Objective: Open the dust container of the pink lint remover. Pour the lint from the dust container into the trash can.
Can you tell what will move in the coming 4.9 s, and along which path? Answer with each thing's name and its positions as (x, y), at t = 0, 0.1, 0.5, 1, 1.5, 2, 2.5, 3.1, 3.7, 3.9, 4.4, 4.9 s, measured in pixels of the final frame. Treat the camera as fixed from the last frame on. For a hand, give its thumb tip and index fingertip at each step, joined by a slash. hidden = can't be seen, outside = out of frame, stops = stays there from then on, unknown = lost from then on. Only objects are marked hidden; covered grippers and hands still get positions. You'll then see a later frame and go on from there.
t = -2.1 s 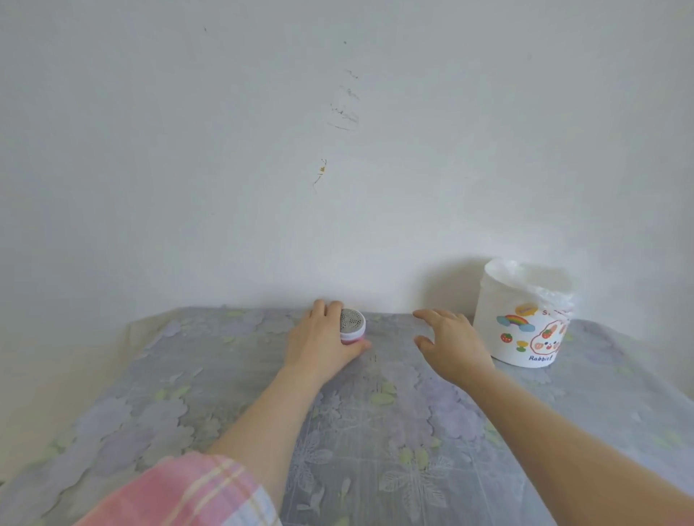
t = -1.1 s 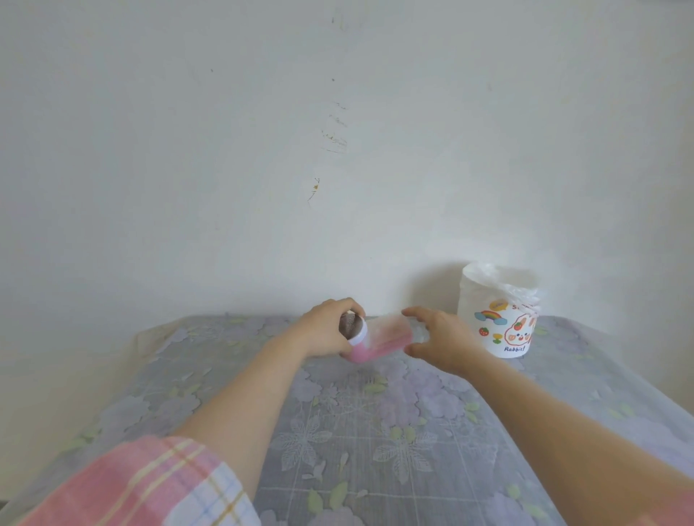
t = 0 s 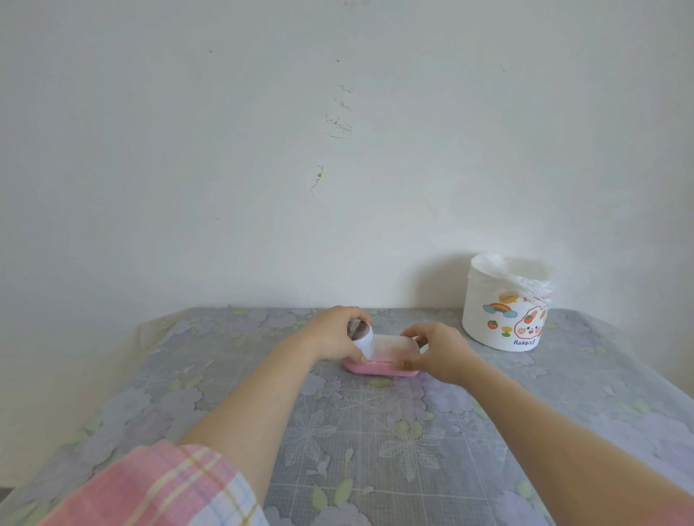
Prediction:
pink lint remover: (374, 361) (375, 361) (375, 362) (371, 359) (369, 318) (370, 318) (365, 317) (361, 316) (341, 318) (332, 327) (326, 334) (342, 335)
translucent dust container: (394, 348) (394, 348) (394, 349) (394, 347) (396, 309) (396, 309) (400, 311) (404, 313) (412, 308) (411, 309) (406, 306) (449, 275)
left hand: (364, 361)/(372, 321) (364, 360)/(372, 321) (364, 361)/(372, 323) (362, 366)/(362, 327) (362, 317)/(361, 287) (361, 315)/(361, 284) (352, 316)/(355, 285) (350, 316)/(351, 285) (334, 319)/(322, 296) (327, 330)/(317, 311) (323, 343)/(300, 315) (355, 290)/(339, 271)
right hand: (393, 364)/(398, 336) (393, 362)/(399, 337) (395, 363)/(400, 336) (394, 364)/(400, 340) (393, 330)/(398, 303) (393, 328)/(399, 305) (403, 333)/(407, 306) (410, 337)/(410, 308) (415, 330)/(420, 308) (412, 330)/(419, 310) (407, 329)/(416, 309) (447, 296)/(455, 287)

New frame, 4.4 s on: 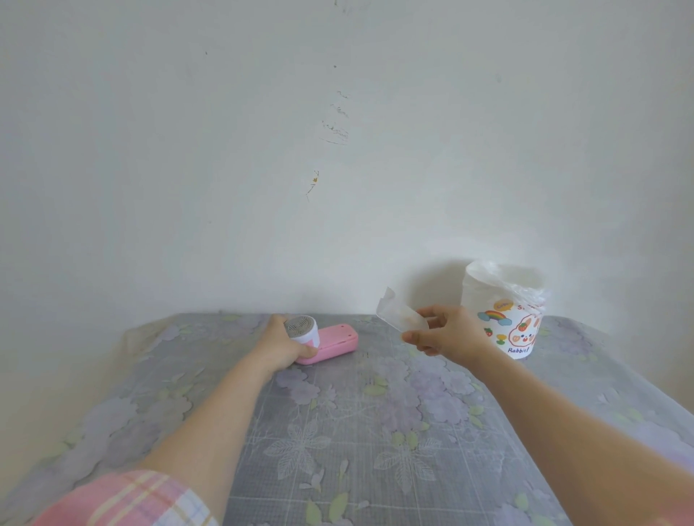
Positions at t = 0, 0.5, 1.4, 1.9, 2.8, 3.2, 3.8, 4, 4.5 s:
pink lint remover: (320, 342) (339, 345) stops
translucent dust container: (401, 313) (445, 283) (577, 266) (559, 264) (464, 250) (455, 253) (457, 261) (463, 265) (462, 262)
white rabbit-print trash can: (504, 310) (504, 310) (514, 310) (505, 318) (432, 355) stops
left hand: (317, 350)/(294, 322) (350, 297)/(334, 278) (500, 269)/(489, 289) (463, 294)/(461, 293) (395, 305)/(389, 309) (383, 301)/(393, 299) stops
right hand: (402, 337)/(411, 317) (443, 304)/(451, 294) (570, 281)/(571, 279) (571, 272)/(570, 266) (477, 233)/(474, 226) (464, 234)/(462, 215) (465, 246)/(462, 234) (471, 246)/(469, 242) (469, 247)/(465, 244)

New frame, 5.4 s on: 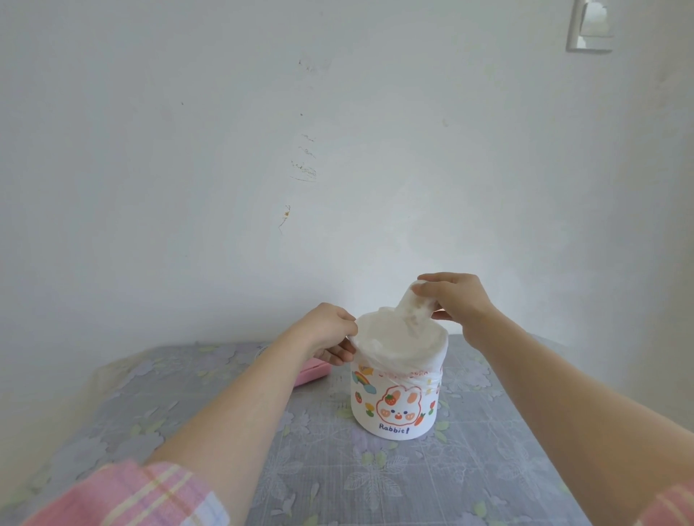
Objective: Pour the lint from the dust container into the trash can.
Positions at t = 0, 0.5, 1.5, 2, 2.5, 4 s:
translucent dust container: (416, 305) (415, 304) (415, 301) (407, 270) (404, 271) (415, 293)
right hand: (414, 287)/(416, 280) (417, 285)/(418, 278) (413, 281)/(413, 273) (414, 252)/(413, 234) (410, 254)/(407, 238) (414, 275)/(414, 265)

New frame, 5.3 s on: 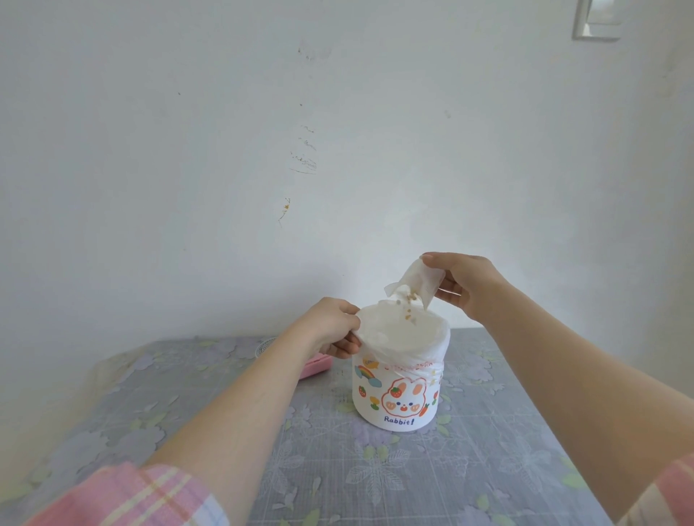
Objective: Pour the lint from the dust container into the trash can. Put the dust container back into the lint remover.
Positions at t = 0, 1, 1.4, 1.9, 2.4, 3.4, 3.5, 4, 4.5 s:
pink lint remover: (312, 367) (312, 367) (312, 367) (312, 367) (312, 367) (312, 367) (312, 367) (296, 359) (311, 315)
translucent dust container: (419, 282) (428, 283) (478, 280) (528, 299) (532, 301) (428, 281) (415, 285) (398, 299) (391, 288)
white rabbit-print trash can: (399, 367) (405, 366) (441, 345) (502, 300) (505, 295) (458, 317) stops
left hand: (351, 322)/(364, 312) (351, 325)/(363, 324) (365, 311)/(377, 312) (414, 292)/(426, 290) (434, 287)/(441, 288) (307, 303)/(295, 302) (300, 326)/(279, 315) (292, 375)/(275, 350) (307, 313)/(300, 295)
right hand: (421, 263)/(422, 258) (431, 266)/(433, 263) (489, 270)/(495, 271) (544, 295)/(540, 289) (547, 298)/(542, 291) (427, 291)/(440, 279) (416, 298)/(428, 284) (400, 313)/(411, 295) (393, 291)/(406, 286)

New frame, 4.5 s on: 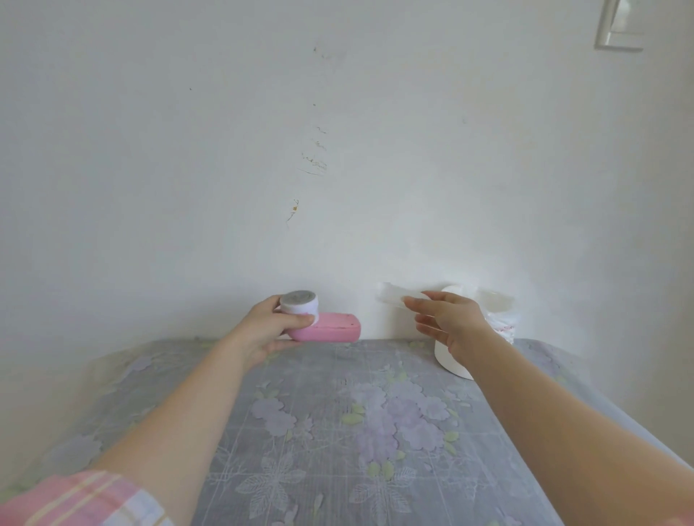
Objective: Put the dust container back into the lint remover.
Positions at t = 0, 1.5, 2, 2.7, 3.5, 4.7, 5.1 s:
pink lint remover: (319, 324) (355, 311) (359, 315) (360, 317) (364, 319) (373, 308) (379, 324)
translucent dust container: (401, 297) (393, 303) (392, 306) (395, 309) (388, 308) (389, 293) hidden
left hand: (314, 320)/(306, 300) (346, 298)/(344, 282) (350, 303)/(349, 286) (354, 305)/(350, 289) (357, 306)/(355, 290) (378, 297)/(354, 284) (391, 332)/(380, 303)
right hand: (403, 301)/(416, 296) (399, 316)/(404, 300) (397, 319)/(401, 304) (399, 324)/(402, 310) (390, 323)/(394, 308) (396, 278)/(399, 276) (394, 294)/(391, 303)

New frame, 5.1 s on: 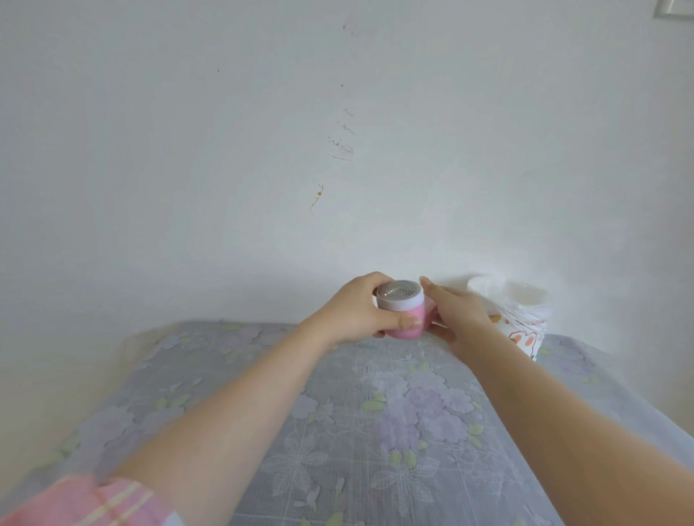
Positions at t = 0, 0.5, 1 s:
pink lint remover: (404, 311) (346, 330) (343, 338)
left hand: (417, 320)/(406, 290) (363, 345)/(334, 322) (357, 351)/(334, 319)
right hand: (419, 281)/(416, 291) (414, 304)/(419, 304) (409, 314)/(410, 316)

